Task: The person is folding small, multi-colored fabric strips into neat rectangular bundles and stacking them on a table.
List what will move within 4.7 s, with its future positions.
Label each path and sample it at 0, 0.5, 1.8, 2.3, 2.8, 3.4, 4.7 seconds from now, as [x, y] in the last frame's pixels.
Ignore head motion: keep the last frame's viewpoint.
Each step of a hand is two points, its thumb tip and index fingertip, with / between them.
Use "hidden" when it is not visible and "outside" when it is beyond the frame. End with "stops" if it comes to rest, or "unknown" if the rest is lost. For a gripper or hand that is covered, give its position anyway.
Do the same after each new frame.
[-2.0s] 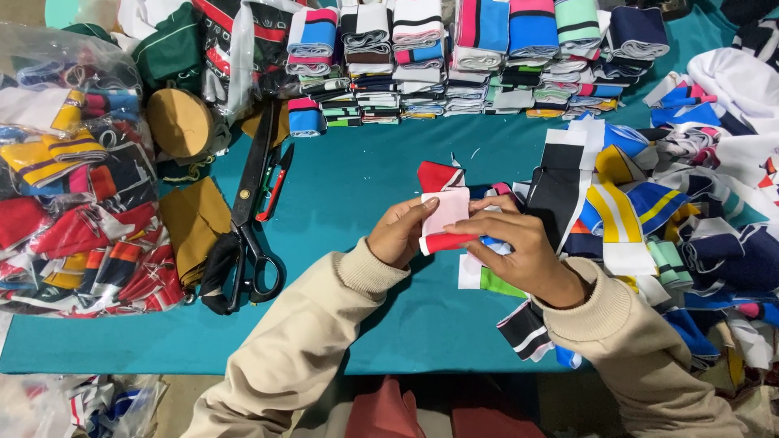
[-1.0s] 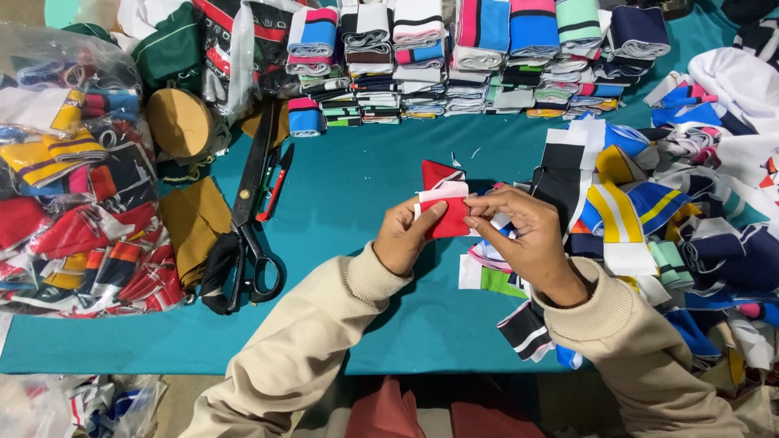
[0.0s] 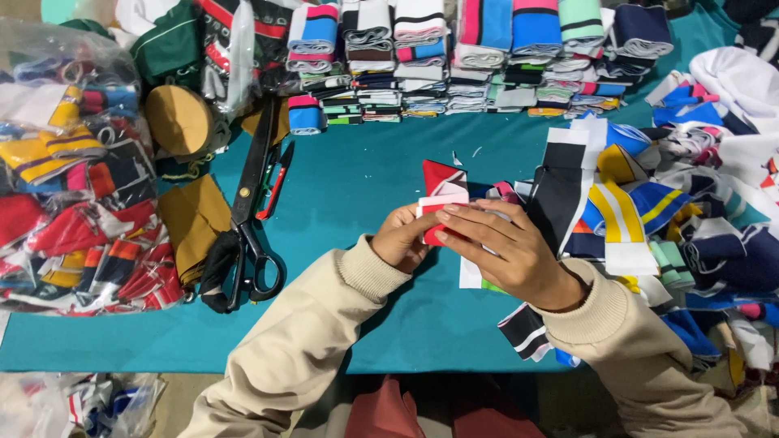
left hand: [445, 214]/[450, 208] [435, 188]/[440, 203] [438, 208]/[447, 197] [436, 205]/[445, 210] [440, 199]/[452, 191] [433, 197]/[434, 175] [441, 211]/[452, 205]
right hand: [460, 232]/[437, 237] [458, 236]/[444, 234] [454, 233]/[441, 234] [461, 236]/[451, 235] [477, 214]/[475, 198] [475, 216]/[524, 147] [456, 236]/[438, 240]

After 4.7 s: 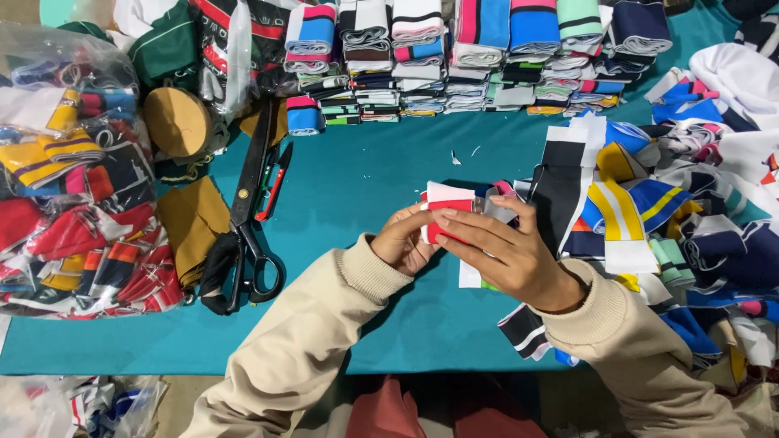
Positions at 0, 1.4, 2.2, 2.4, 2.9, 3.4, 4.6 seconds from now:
left hand: [440, 211]/[450, 205] [453, 217]/[455, 194] [443, 216]/[453, 208] [441, 210]/[455, 204] [439, 198]/[457, 190] [445, 207]/[451, 182] [440, 206]/[452, 204]
right hand: [453, 236]/[436, 240] [458, 228]/[455, 203] [463, 231]/[443, 235] [465, 240]/[447, 242] [461, 227]/[455, 218] [487, 210]/[489, 193] [459, 228]/[441, 232]

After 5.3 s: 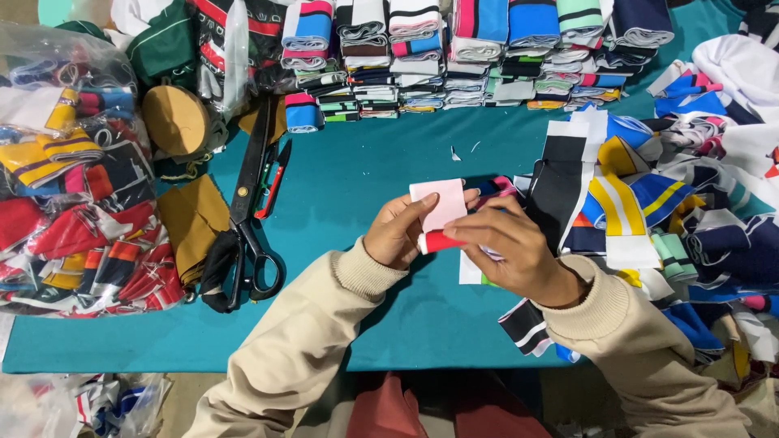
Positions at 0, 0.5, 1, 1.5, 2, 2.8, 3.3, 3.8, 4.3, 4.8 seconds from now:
red and white fabric strip: [439, 217] [446, 211] [436, 207] [424, 206] [438, 217] [452, 211] [450, 210] [449, 211] [457, 219] [462, 208]
left hand: [440, 193]/[450, 198] [444, 202]/[451, 191] [441, 185]/[448, 185] [432, 183]/[436, 185] [447, 197]/[465, 201] [434, 196]/[449, 192] [449, 209]/[445, 189] [441, 206]/[446, 189] [439, 204]/[452, 202] [462, 216]/[464, 199]
right hand: [454, 238]/[448, 237] [459, 222]/[464, 199] [474, 228]/[474, 212] [456, 247]/[450, 231] [454, 241]/[444, 246] [470, 224]/[465, 205] [471, 210]/[470, 202] [459, 228]/[447, 231] [464, 225]/[461, 221] [475, 207]/[476, 191]

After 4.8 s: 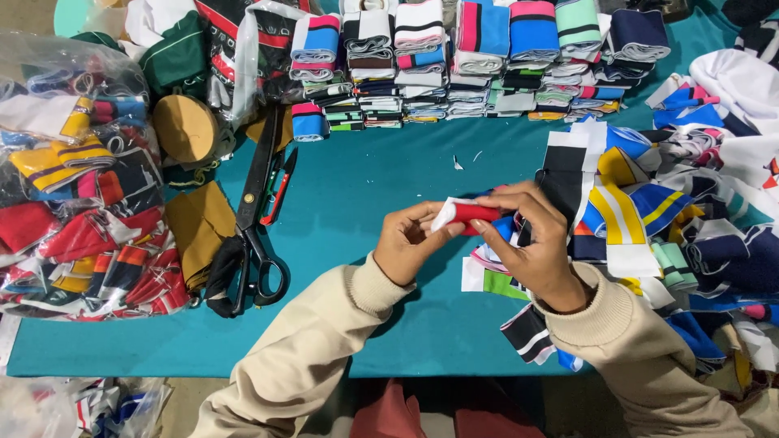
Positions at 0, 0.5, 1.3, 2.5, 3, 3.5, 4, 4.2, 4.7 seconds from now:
red and white fabric strip: [465, 215] [453, 223] [447, 232] [301, 115] [307, 115] stops
blue fabric strip with pink and black stripes: [502, 224] [502, 224] [502, 224] [502, 224] [502, 224] [502, 224] [506, 221] [517, 221] [482, 215]
left hand: [465, 223]/[466, 207] [449, 228]/[451, 217] [434, 233]/[451, 191] [303, 118]/[290, 102] [309, 116]/[285, 98] [326, 124]/[325, 126] [492, 236]/[482, 220] [481, 214]/[478, 212] [436, 187]/[437, 190]
right hand: [477, 215]/[478, 199] [464, 227]/[461, 206] [458, 238]/[455, 230] [471, 227]/[467, 216] [472, 227]/[466, 219] [551, 175]/[542, 174] [558, 167]/[551, 167] [517, 184]/[503, 181] [486, 205]/[490, 206]

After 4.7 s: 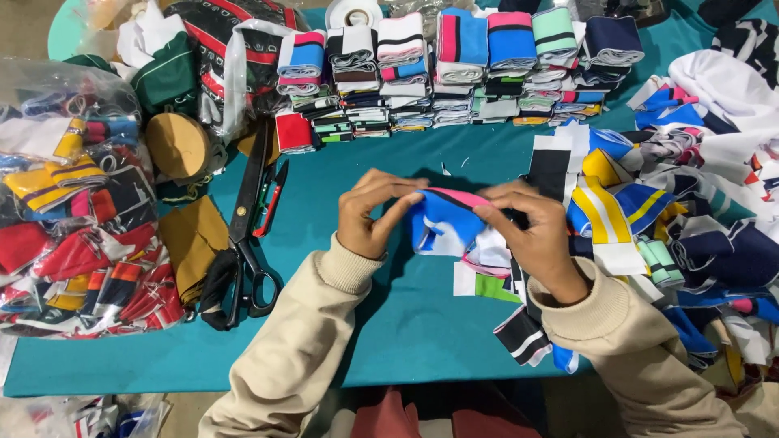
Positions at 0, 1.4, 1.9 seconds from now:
blue fabric strip with pink and black stripes: [448, 219] [442, 180] [423, 198]
left hand: [423, 193]/[424, 196] [346, 187]/[369, 178] [404, 201]/[407, 184]
right hand: [473, 209]/[477, 210] [548, 174]/[561, 146] [457, 238]/[451, 204]

